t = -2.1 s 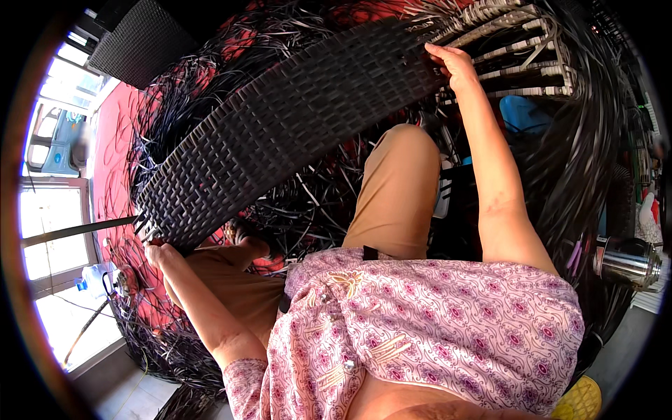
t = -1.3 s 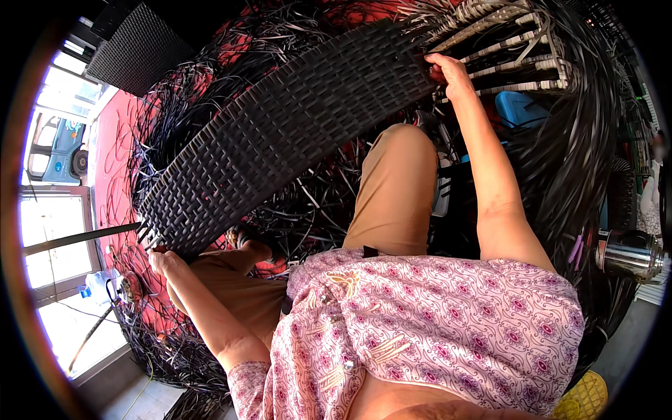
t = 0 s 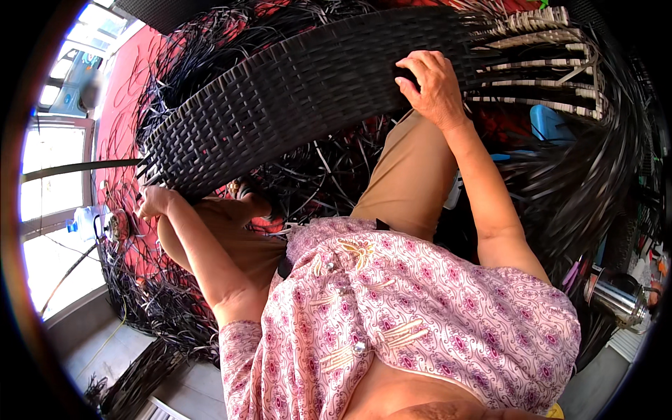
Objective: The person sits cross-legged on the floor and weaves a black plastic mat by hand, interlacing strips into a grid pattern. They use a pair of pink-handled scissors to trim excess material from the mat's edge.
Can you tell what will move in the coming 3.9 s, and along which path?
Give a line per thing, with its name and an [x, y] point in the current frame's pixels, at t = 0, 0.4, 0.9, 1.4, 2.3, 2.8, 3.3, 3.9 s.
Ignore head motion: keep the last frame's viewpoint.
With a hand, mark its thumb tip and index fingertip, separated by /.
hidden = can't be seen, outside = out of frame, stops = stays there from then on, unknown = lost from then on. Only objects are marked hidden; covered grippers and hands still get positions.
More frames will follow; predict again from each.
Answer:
black woven plastic mat panel: [302, 89] [304, 83] [302, 83] [305, 83] [286, 100] [283, 106] [276, 112] [271, 115]
left hand: [142, 184]/[139, 196] [176, 142]/[159, 146] [343, 123]/[324, 80] [317, 127]/[317, 85] [305, 125]/[294, 100] [294, 117]/[298, 104] [287, 138]/[281, 123] [286, 119]/[285, 113]
right hand: [402, 78]/[403, 65] [397, 75]/[398, 62] [392, 63]/[394, 58] [384, 61]/[388, 61] [314, 108]/[314, 94] [314, 102]/[319, 100] [318, 103]/[323, 104] [297, 103]/[310, 95]

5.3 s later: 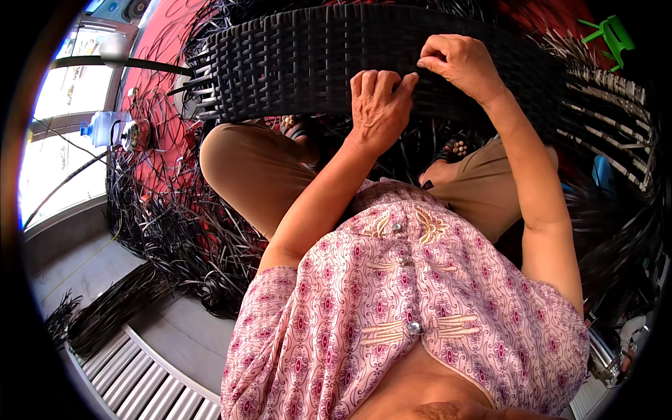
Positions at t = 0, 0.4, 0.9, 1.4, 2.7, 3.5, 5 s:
black woven plastic mat panel: [386, 61] [393, 62] [400, 61] [398, 62] [404, 59] [396, 62] [387, 60]
left hand: [405, 90]/[417, 75] [407, 93]/[416, 76] [408, 84]/[412, 71] [403, 78]/[405, 65] [404, 79]/[408, 65] [387, 82]/[388, 69] [391, 81]/[391, 61]
right hand: [422, 61]/[433, 58] [425, 59]/[434, 60] [422, 74]/[427, 67] [419, 80]/[425, 67] [430, 93]/[423, 64] [427, 94]/[421, 67] [426, 86]/[421, 65]

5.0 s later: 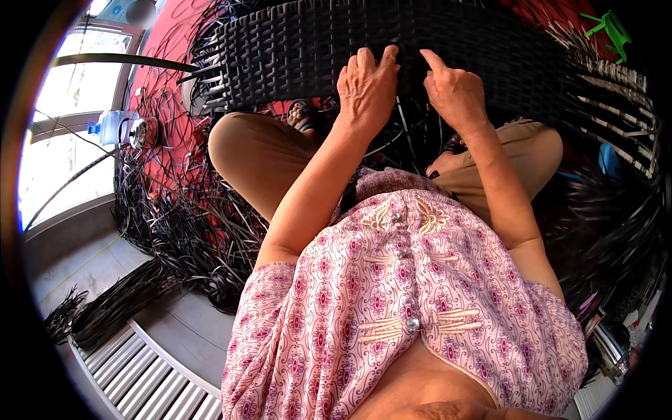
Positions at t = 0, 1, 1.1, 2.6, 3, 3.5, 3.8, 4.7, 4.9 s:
black woven plastic mat panel: [391, 48] [381, 51] [380, 52] [376, 49] [377, 50] [371, 48] [368, 49] [375, 56] [372, 55]
left hand: [395, 69]/[394, 49] [399, 76]/[400, 56] [399, 77]/[399, 56] [398, 83]/[400, 72] [397, 84]/[399, 73] [398, 91]/[397, 81] [336, 72]/[334, 56] [334, 72]/[331, 63] [336, 76]/[333, 66]
right hand: [430, 73]/[424, 52] [388, 46]/[395, 40] [388, 46]/[395, 40] [365, 47]/[373, 41] [362, 50]/[360, 45] [365, 53]/[360, 53] [364, 59]/[357, 53] [340, 56]/[347, 51] [333, 57]/[338, 48]

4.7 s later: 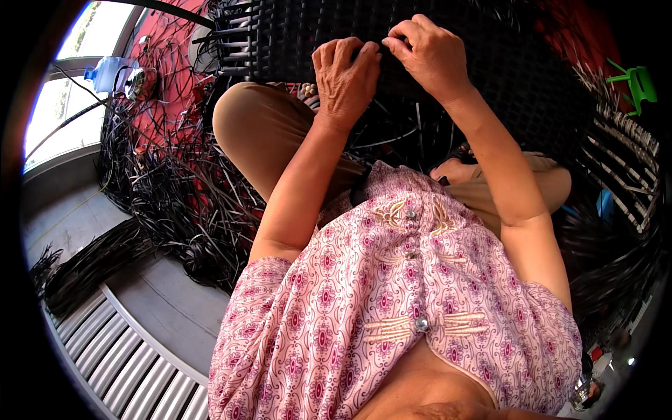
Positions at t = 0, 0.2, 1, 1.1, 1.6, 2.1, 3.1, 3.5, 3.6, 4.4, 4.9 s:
black woven plastic mat panel: [425, 52] [422, 51] [425, 46] [425, 44] [421, 46] [421, 49] [416, 41] [416, 40] [418, 41] [413, 46] [412, 43]
left hand: [376, 56]/[377, 46] [377, 61]/[377, 50] [377, 61]/[376, 48] [378, 60]/[374, 44] [336, 47]/[341, 38] [335, 65]/[344, 45] [339, 72]/[345, 49] [307, 59]/[317, 39] [307, 58]/[317, 37] [308, 71]/[314, 40] [313, 68]/[309, 42]
right hand: [388, 42]/[397, 39] [380, 40]/[388, 33] [376, 39]/[376, 38] [376, 38]/[375, 38] [377, 43]/[370, 43] [360, 38]/[362, 33] [334, 31]/[339, 27] [334, 31]/[342, 25] [334, 30]/[342, 26] [330, 37]/[320, 30] [331, 38]/[311, 32]

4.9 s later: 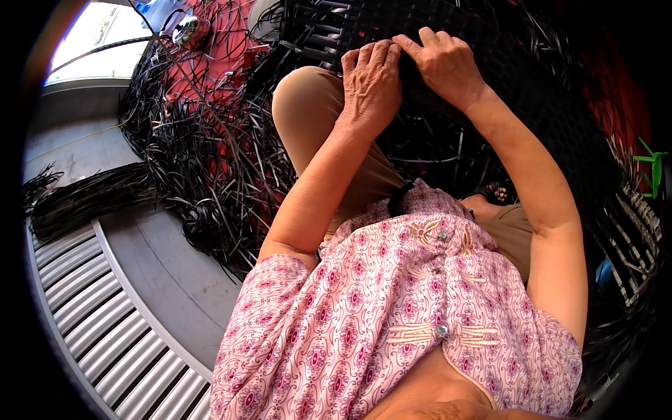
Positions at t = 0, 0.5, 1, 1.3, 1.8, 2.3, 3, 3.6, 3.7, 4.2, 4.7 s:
black woven plastic mat panel: [491, 82] [489, 79] [489, 78] [488, 80] [488, 82] [478, 96] [520, 115] [468, 74] [495, 104] [512, 127] [517, 124]
left hand: [393, 72]/[399, 46] [385, 59]/[388, 45] [324, 15]/[326, 6] [323, 23]/[324, 15] [320, 28]/[311, 30] [300, 26]/[296, 27] outside outside outside [532, 71]/[525, 49] [538, 68]/[520, 53]
right hand: [419, 50]/[402, 37] [417, 52]/[397, 41] [419, 53]/[393, 39] [419, 51]/[392, 35] [414, 51]/[394, 39] [403, 55]/[394, 46] [604, 204]/[599, 210] [573, 182]/[556, 179] [567, 190]/[553, 189] [554, 192]/[555, 186] [552, 207]/[571, 200]

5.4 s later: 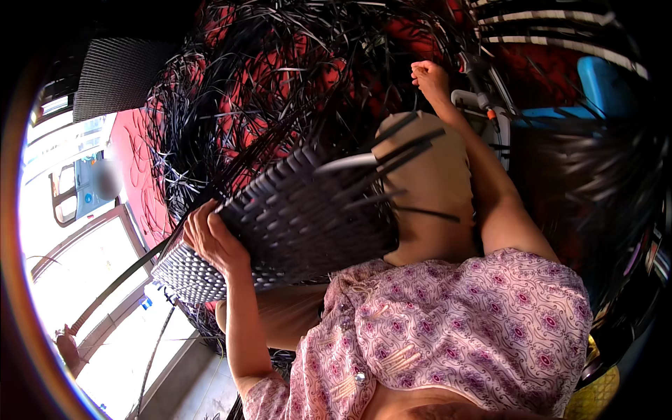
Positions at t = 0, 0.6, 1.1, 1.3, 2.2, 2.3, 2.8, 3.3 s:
black woven plastic mat panel: [278, 231] [273, 235] [268, 239] [267, 231] [286, 237] [282, 239] [271, 241] [269, 244]
right hand: [414, 65]/[412, 66] [437, 73]/[436, 70] [436, 78]/[438, 77] [434, 73]/[436, 75] [437, 66]/[434, 66] [434, 69]/[432, 71] [423, 57]/[422, 57] [423, 56]/[425, 56]

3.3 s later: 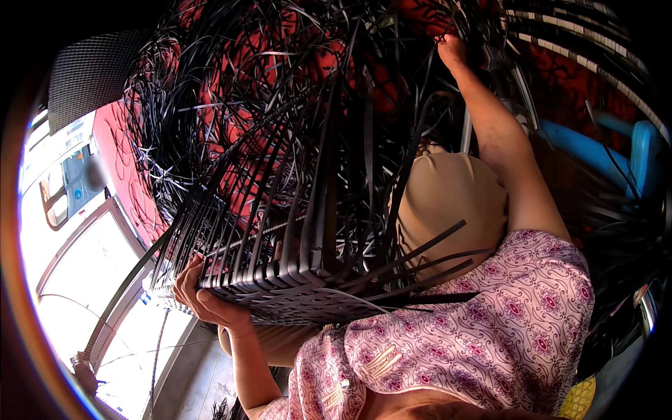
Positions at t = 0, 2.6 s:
black woven plastic mat panel: [268, 297] outside
left hand: [199, 291]/[198, 261] outside

